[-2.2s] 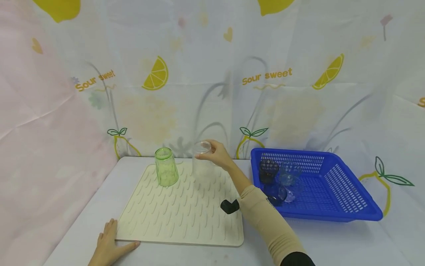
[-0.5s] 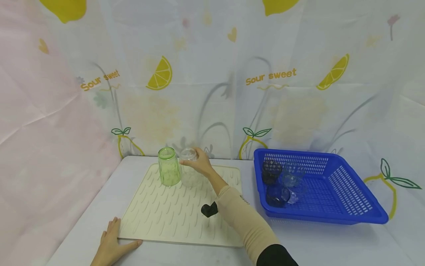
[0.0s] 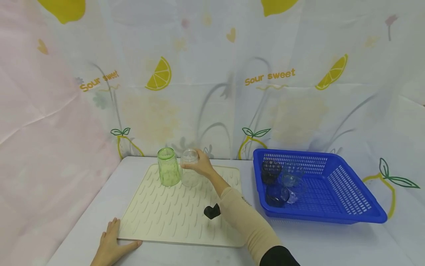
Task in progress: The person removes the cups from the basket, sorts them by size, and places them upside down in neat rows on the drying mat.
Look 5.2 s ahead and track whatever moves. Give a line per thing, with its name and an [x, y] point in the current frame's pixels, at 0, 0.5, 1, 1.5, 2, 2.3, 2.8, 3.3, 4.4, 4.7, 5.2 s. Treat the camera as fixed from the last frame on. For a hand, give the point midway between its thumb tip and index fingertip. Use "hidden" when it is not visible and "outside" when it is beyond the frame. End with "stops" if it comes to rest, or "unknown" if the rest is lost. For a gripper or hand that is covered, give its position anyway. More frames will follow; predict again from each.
right hand: [183, 158] [190, 165] [199, 165] [212, 169] [237, 175] [254, 177] [283, 181] [297, 186] [290, 189] [290, 190] [289, 194]

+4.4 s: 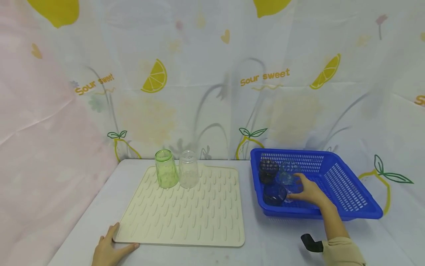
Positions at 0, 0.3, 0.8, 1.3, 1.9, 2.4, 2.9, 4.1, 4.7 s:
short clear glass mug: [292, 190] [292, 190] [292, 193] [297, 189] [299, 186] [289, 186] [272, 189] [237, 192] [232, 192]
right hand: [287, 188] [287, 188] [287, 192] [292, 186] [300, 179] [289, 181] [270, 186] [232, 192] [229, 191]

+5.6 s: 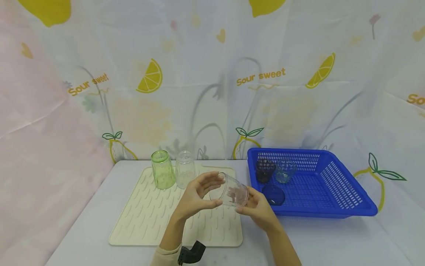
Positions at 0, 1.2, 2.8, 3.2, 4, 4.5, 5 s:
short clear glass mug: [229, 192] [233, 194] [222, 196] [210, 196] [176, 201] [156, 204] [144, 205]
left hand: [218, 188] [230, 207] [122, 240] [110, 248] [114, 242] stops
right hand: [232, 198] [231, 188] [215, 190] [203, 191] [168, 196] [146, 199] [135, 201]

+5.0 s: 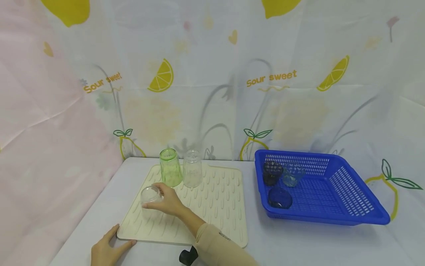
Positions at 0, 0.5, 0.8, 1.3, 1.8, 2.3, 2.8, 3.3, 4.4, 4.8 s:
right hand: [143, 197] [141, 197] [144, 200] [148, 203] [156, 205] [163, 206] [173, 207] [192, 203] [252, 187] [273, 187]

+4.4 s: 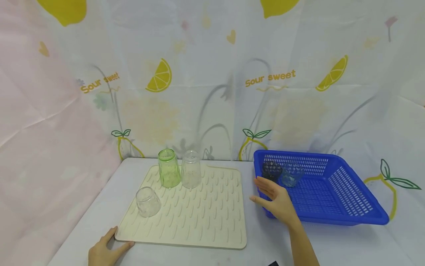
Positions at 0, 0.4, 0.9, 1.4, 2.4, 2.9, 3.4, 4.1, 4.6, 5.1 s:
smoky gray glass tumbler: [279, 199] [279, 199] [279, 199] [279, 199] [279, 197] [284, 193] [287, 186] [280, 192] [268, 197] [246, 201]
left hand: [119, 238] [119, 237] [119, 237] [119, 237] [119, 237] [119, 237] [120, 236] [143, 221] [184, 207] [214, 200]
right hand: [251, 188] [272, 187] [283, 188] [281, 195] [275, 198] [280, 189] [286, 182] [277, 189] [264, 192] [242, 198]

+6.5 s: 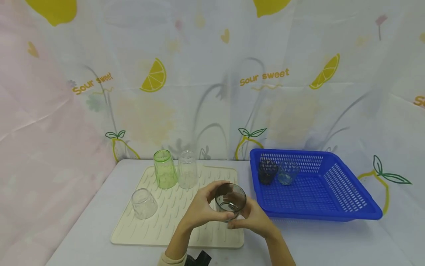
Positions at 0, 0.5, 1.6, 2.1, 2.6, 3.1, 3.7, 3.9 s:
smoky gray glass tumbler: [230, 201] [230, 198] [234, 205] [234, 204] [229, 197] [220, 191] [203, 192] [195, 195]
left hand: [229, 200] [223, 196] [230, 214] [225, 213] [194, 220] [154, 229] [118, 237] [121, 239]
right hand: [223, 209] [230, 209] [234, 199] [230, 196] [224, 189] [214, 184] [196, 186] [189, 189]

